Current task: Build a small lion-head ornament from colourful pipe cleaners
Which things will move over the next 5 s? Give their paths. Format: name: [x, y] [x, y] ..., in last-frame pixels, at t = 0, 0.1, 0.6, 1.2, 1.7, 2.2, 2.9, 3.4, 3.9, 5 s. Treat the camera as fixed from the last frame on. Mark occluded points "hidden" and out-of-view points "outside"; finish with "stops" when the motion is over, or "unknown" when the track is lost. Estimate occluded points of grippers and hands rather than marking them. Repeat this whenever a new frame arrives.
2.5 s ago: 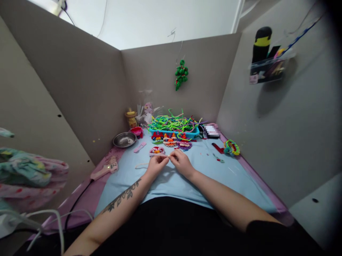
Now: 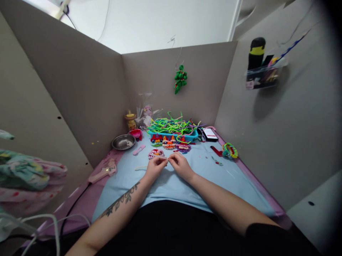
pale pink-white pipe cleaner: [145, 169] [146, 169] [146, 166] [146, 166] [160, 157] stops

